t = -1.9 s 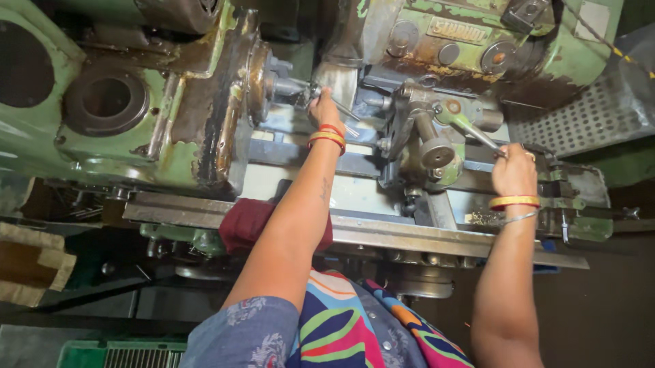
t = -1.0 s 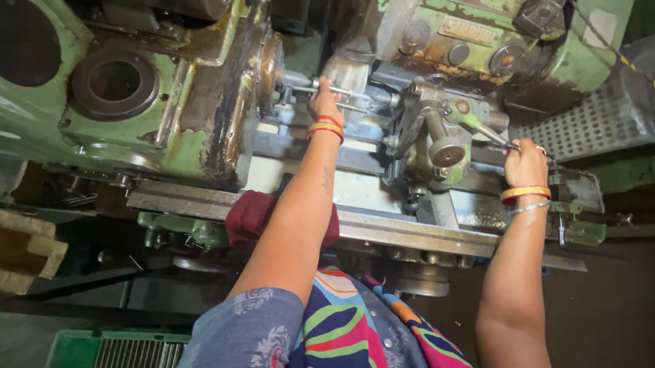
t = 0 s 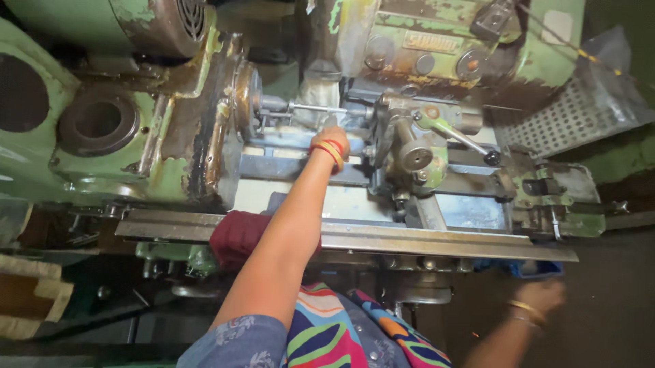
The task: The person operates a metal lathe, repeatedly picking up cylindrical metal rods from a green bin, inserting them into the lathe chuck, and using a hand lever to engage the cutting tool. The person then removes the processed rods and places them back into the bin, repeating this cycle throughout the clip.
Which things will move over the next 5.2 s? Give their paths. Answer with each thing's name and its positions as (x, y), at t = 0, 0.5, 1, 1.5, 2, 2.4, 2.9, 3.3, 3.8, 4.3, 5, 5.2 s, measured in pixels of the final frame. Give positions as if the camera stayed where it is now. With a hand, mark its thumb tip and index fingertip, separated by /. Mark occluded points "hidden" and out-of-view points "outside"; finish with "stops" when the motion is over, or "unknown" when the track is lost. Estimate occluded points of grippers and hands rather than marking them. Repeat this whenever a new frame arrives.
steel rod: (307, 139) (281, 168) (240, 326) (230, 366) (238, 355) outside hidden hidden hidden hidden hidden hidden
steel rod: hidden hidden hidden hidden hidden hidden hidden outside outside (239, 348) outside outside
small metal clamp collar: (279, 141) (269, 164) (243, 325) (235, 360) (242, 353) (384, 317) (390, 316) (354, 295) (302, 314) (239, 336) outside outside
small metal key: hidden hidden (269, 303) (251, 354) hidden hidden hidden hidden hidden hidden hidden hidden
left hand: (347, 149)/(338, 139) (289, 178)/(274, 157) (248, 324)/(234, 312) (235, 367)/(226, 358) (242, 360)/(234, 347) outside outside outside outside (239, 354)/(235, 325) outside outside
right hand: (540, 269)/(543, 266) (434, 272)/(444, 271) (283, 302)/(279, 308) (258, 348)/(257, 359) (270, 326)/(270, 324) (390, 313)/(390, 315) (399, 312)/(398, 316) (368, 304)/(366, 304) (294, 320)/(291, 324) (258, 342)/(256, 348) (245, 348)/outside (249, 365)/outside

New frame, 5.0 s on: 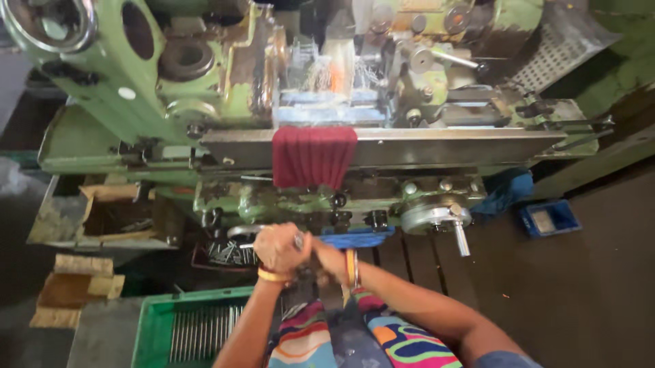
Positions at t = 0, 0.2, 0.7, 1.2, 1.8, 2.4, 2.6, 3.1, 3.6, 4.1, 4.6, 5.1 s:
steel rod: (268, 243) (280, 263) (225, 286) (190, 320) (191, 313) (204, 299) (216, 287) (286, 188) (349, 59) (355, 58) stops
small metal clamp collar: (300, 241) (312, 270) (226, 285) (190, 319) (191, 312) (204, 298) (216, 286) (286, 188) (331, 37) (337, 47) stops
small metal key: hidden hidden hidden hidden hidden (410, 260) (397, 245) (449, 156) (512, 50) hidden hidden hidden
left hand: (308, 234)/(297, 243) (322, 259)/(309, 266) (239, 269)/(234, 284) (200, 298)/(202, 309) (203, 289)/(204, 308) (217, 279)/(217, 294) (229, 267)/(226, 285) (302, 174)/(290, 192) (344, 23)/(346, 30) (345, 36)/(349, 49) (340, 35)/(344, 41) (339, 35)/(342, 41)
right hand: (309, 237)/(312, 258) (313, 254)/(317, 275) (415, 266)/(420, 263) (412, 266)/(416, 267) (413, 284)/(416, 284) (394, 255)/(396, 257) (382, 240)/(384, 242) (401, 166)/(399, 166) (509, 43)/(511, 42) (482, 66)/(479, 61) stops

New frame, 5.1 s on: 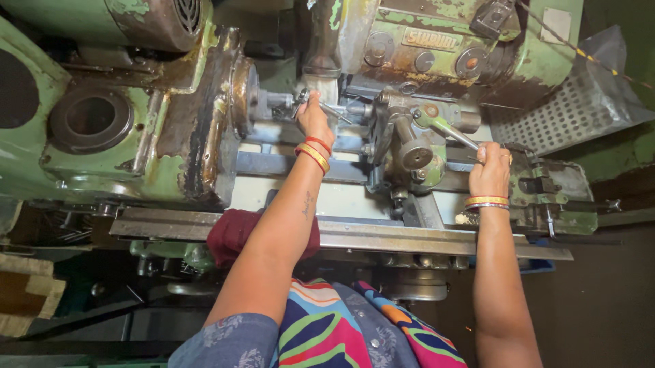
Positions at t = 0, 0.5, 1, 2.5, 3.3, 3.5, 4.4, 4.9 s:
steel rod: (338, 107) (338, 107) (338, 107) (338, 107) (320, 125) (321, 124) (322, 118) (299, 150)
small metal clamp collar: (304, 97) (303, 95) (301, 96) (305, 92) (291, 102) (291, 101) (290, 102) (290, 107)
left hand: (314, 84)/(317, 91) (313, 85)/(318, 92) (311, 84)/(317, 92) (315, 83)/(319, 88) (296, 88)/(304, 95) (295, 87)/(304, 94) (290, 80)/(300, 85) (343, 131)/(328, 126)
right hand: (483, 158)/(482, 149) (483, 159)/(482, 149) (484, 161)/(482, 149) (486, 149)/(485, 146) (489, 133)/(491, 139) (489, 132)/(491, 139) (493, 156)/(485, 144) (562, 261)/(570, 257)

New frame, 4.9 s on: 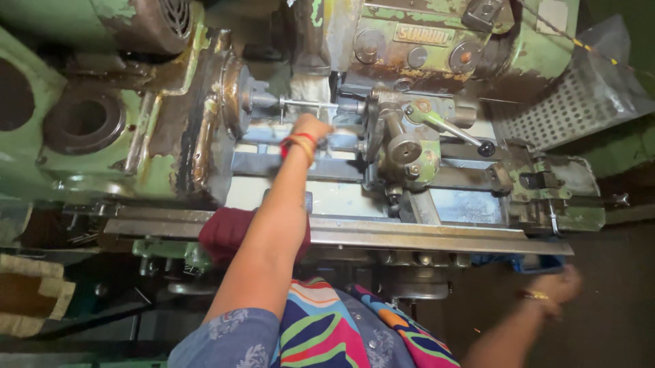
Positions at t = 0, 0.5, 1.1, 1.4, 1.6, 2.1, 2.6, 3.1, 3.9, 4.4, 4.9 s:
steel rod: (287, 140) (243, 175) (219, 344) (227, 366) outside outside outside outside hidden hidden hidden
steel rod: hidden hidden hidden hidden hidden hidden hidden hidden hidden outside (196, 364)
small metal clamp collar: hidden (231, 181) (213, 358) outside outside outside outside (320, 301) (308, 302) (301, 326) (257, 335)
small metal key: hidden hidden (242, 322) (246, 357) outside hidden hidden hidden hidden hidden hidden
left hand: (336, 129)/(322, 125) (253, 186)/(238, 167) (229, 344)/(214, 337) outside/(222, 358) outside outside outside outside outside outside outside/(200, 352)
right hand: (561, 257)/(570, 253) (442, 268)/(445, 265) (252, 320)/(247, 324) (251, 351)/(248, 361) (249, 367)/outside outside (231, 365)/(231, 365) (342, 298)/(342, 300) (328, 300)/(330, 299) (320, 323)/(318, 329) (279, 330)/(275, 338)

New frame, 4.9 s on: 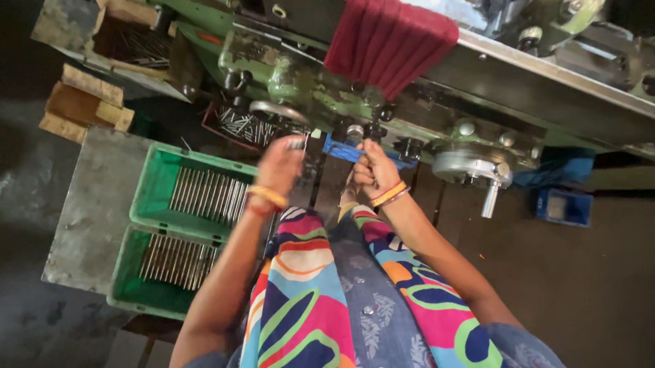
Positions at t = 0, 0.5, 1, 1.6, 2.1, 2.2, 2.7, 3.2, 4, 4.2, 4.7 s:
steel rod: (295, 145) (333, 168) (316, 144) (270, 151) (212, 169) (218, 165) (229, 154) (320, 71) outside outside outside
small metal clamp collar: (355, 134) (342, 135) (349, 158) (270, 150) (213, 168) (218, 163) (229, 153) (320, 70) outside outside outside
small metal key: hidden (356, 141) (388, 156) (420, 171) (444, 159) (439, 154) (473, 150) (573, 80) hidden hidden hidden
left hand: (298, 154)/(299, 137) (349, 143)/(347, 129) (366, 153)/(349, 153) (293, 141)/(276, 161) (229, 152)/(227, 170) (234, 145)/(229, 167) (246, 137)/(239, 158) (345, 56)/(327, 69) outside outside outside
right hand: (370, 141)/(363, 149) (364, 139)/(363, 139) (359, 159)/(361, 183) (416, 168)/(411, 170) (449, 158)/(443, 162) (445, 152)/(439, 155) (475, 149)/(469, 152) (577, 80)/(576, 82) outside outside outside

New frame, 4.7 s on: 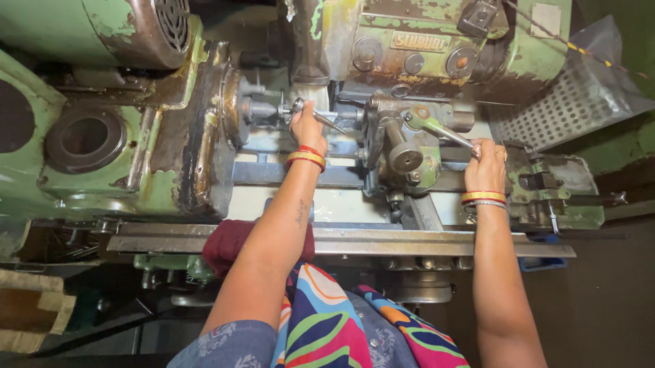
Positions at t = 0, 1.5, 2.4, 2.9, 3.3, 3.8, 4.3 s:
steel rod: (325, 113) (325, 113) (325, 113) (325, 113) (325, 113) (324, 121) (322, 127)
left hand: (308, 96)/(309, 101) (306, 95)/(312, 99) (307, 94)/(311, 98) (308, 93)/(312, 98) (309, 95)/(313, 98) (295, 94)/(299, 99) (292, 91)/(299, 97)

